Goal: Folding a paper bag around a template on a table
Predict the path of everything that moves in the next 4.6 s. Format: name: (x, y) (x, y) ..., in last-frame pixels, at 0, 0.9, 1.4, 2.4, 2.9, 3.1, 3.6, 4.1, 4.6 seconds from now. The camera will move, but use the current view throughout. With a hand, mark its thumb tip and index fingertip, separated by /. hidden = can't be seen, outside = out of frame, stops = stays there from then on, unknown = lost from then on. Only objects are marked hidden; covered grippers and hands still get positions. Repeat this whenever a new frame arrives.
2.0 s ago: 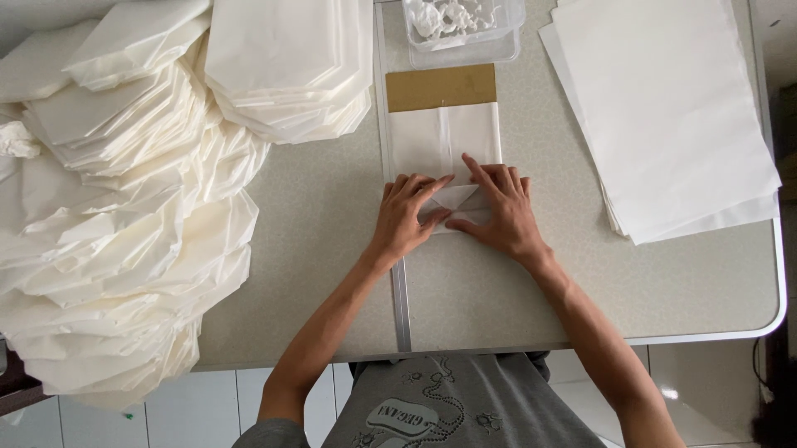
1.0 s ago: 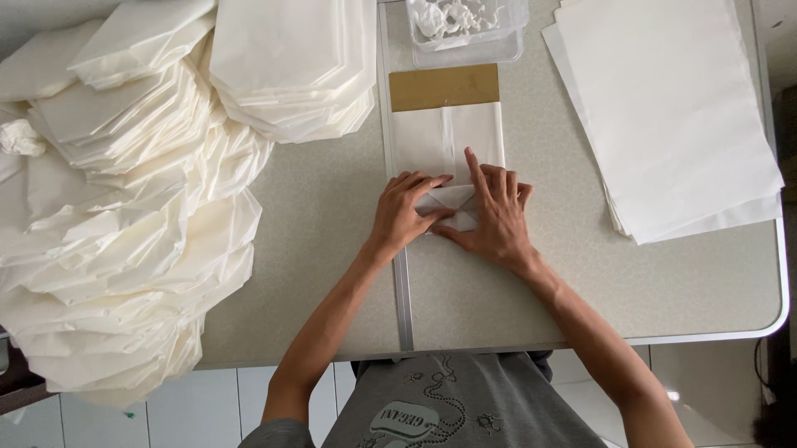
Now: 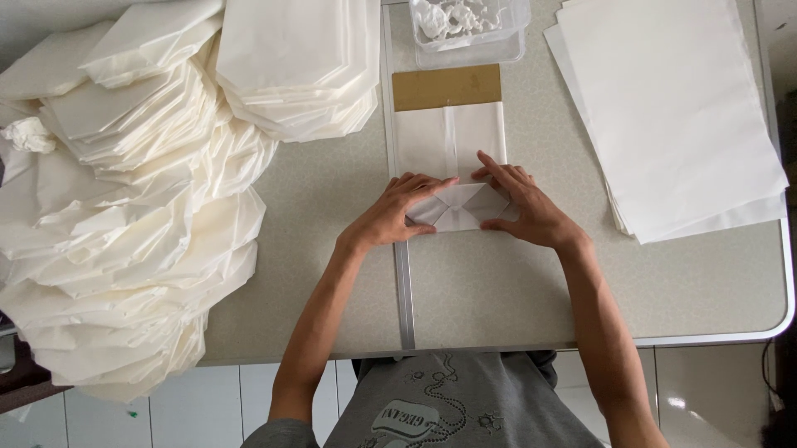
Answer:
left hand: (436, 234)/(454, 181) (420, 212)/(444, 180) (431, 224)/(438, 174) (451, 210)/(456, 176) (450, 213)/(460, 182) (449, 213)/(455, 175) (449, 218)/(456, 176) (451, 215)/(459, 182) (453, 213)/(459, 182)
right hand: (478, 230)/(477, 154) (491, 209)/(486, 156) (487, 209)/(479, 158) (459, 211)/(467, 150) (466, 218)/(463, 158) (460, 213)/(464, 159) stops

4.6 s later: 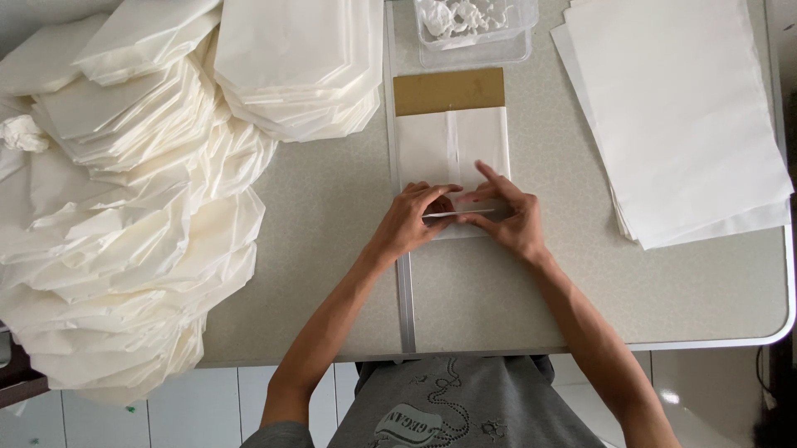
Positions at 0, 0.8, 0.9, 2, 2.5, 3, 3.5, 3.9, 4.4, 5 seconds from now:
left hand: (456, 218)/(463, 187) (457, 214)/(461, 207) (456, 213)/(460, 209) (455, 218)/(458, 210) (457, 225)/(460, 208) (436, 245)/(461, 196) (453, 219)/(460, 198) (458, 221)/(460, 204) stops
right hand: (459, 219)/(479, 161) (467, 216)/(471, 179) (467, 217)/(471, 179) (455, 229)/(458, 170) (452, 239)/(460, 164) (472, 244)/(467, 164) (469, 224)/(467, 162) (473, 228)/(467, 164) (487, 236)/(465, 168) (490, 237)/(468, 178)

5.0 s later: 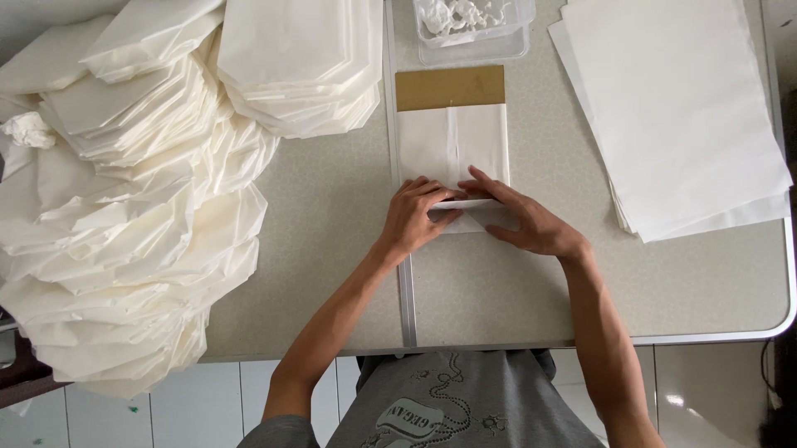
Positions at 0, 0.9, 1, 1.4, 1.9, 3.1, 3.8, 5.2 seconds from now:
left hand: (461, 212)/(462, 196) (444, 217)/(461, 192) (449, 213)/(463, 193) (440, 227)/(464, 181) (428, 236)/(459, 184) (454, 211)/(460, 190) stops
right hand: (491, 229)/(468, 170) (479, 222)/(478, 163) (466, 219)/(470, 166) (454, 215)/(457, 165) (455, 216)/(458, 164) (463, 214)/(463, 165) (468, 211)/(475, 162) (457, 208)/(464, 172)

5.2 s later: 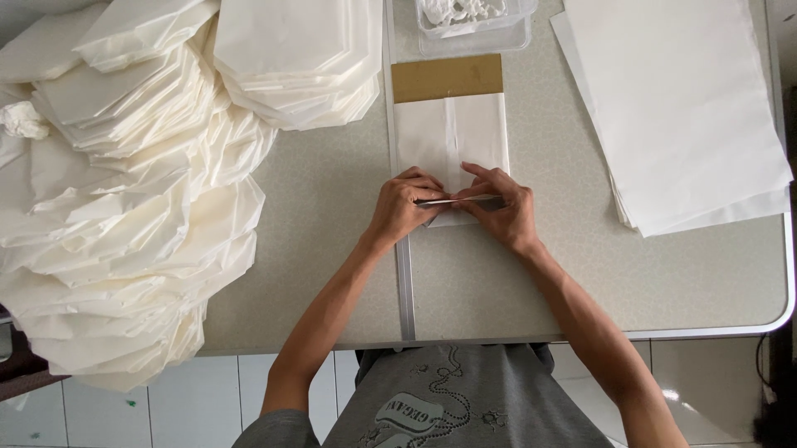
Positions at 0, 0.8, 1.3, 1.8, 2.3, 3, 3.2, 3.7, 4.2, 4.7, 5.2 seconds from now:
left hand: (449, 202)/(450, 201) (446, 198)/(452, 198) (441, 197)/(446, 201) (438, 195)/(442, 201) (447, 205)/(451, 197) (437, 186)/(417, 216) (437, 185)/(412, 218) (441, 219)/(454, 181) (442, 212)/(448, 176) (454, 197)/(462, 162) (480, 223)/(477, 170)
right hand: (455, 203)/(463, 166) (462, 205)/(461, 171) (460, 205)/(461, 168) (465, 202)/(467, 162) (455, 219)/(464, 156) (467, 205)/(461, 163) (489, 185)/(484, 145) (455, 217)/(453, 177) (454, 217)/(459, 164) (484, 193)/(510, 133) (475, 216)/(519, 124)

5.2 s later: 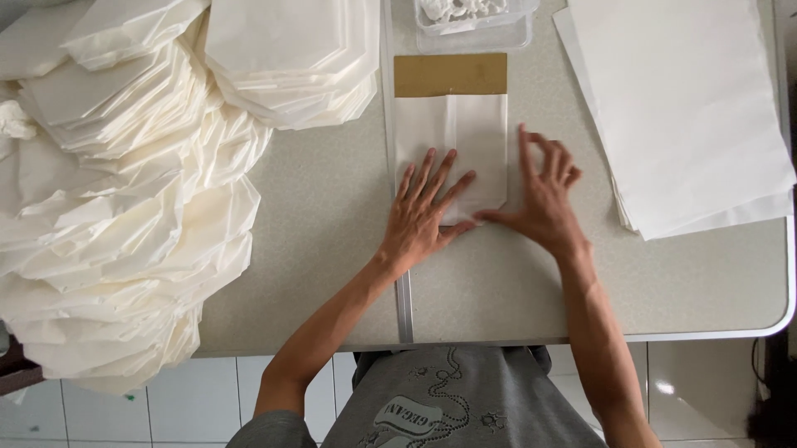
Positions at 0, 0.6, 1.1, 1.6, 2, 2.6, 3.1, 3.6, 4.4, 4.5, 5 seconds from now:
left hand: (478, 225)/(476, 172) (479, 229)/(469, 165) (480, 227)/(459, 161) (480, 226)/(459, 161) (480, 227)/(459, 162) (428, 194)/(425, 157) (437, 230)/(431, 160) (436, 230)/(432, 156) (437, 230)/(433, 159) (436, 242)/(439, 167) (443, 221)/(447, 218)
right hand: (473, 218)/(519, 125) (459, 227)/(498, 135) (452, 212)/(490, 131) (492, 198)/(535, 120) (483, 199)/(517, 129) (469, 212)/(488, 140) (419, 204)/(418, 136) (417, 202)/(421, 120) (461, 239)/(457, 185) (459, 231)/(457, 195) (453, 234)/(447, 209)

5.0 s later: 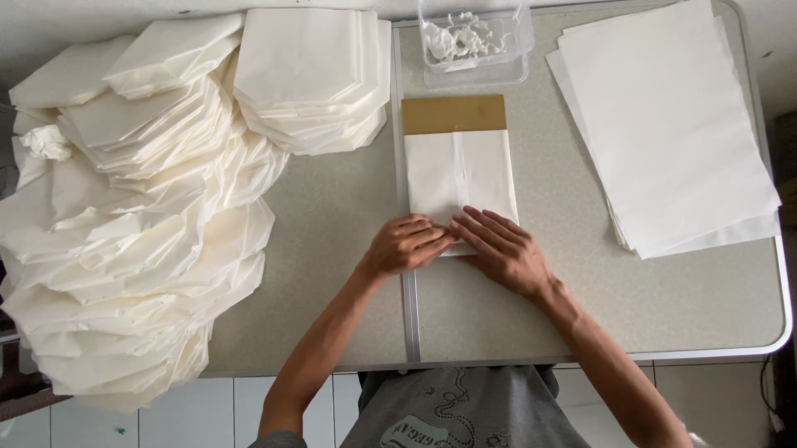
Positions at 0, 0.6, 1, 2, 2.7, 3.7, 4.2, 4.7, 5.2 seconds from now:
white paper bag: (461, 192) (460, 164) (451, 172) (577, 143) (461, 155) (437, 158) (423, 169) (431, 164) (431, 164)
brown cardboard template: (453, 115) (375, 181) (377, 182) (419, 160) (510, 148) stops
left hand: (448, 241)/(453, 238) (361, 177)/(344, 149) (365, 173)/(365, 185) (356, 173)/(357, 187) (418, 212)/(418, 159) (460, 216)/(465, 208) (466, 216)/(459, 210) stops
right hand: (459, 252)/(454, 228) (547, 153)/(587, 118) (521, 158)/(545, 124) (648, 144)/(707, 133) (429, 235)/(436, 179) (474, 216)/(476, 157) (473, 215)/(477, 160) (473, 217)/(477, 157) (480, 203)/(487, 147)

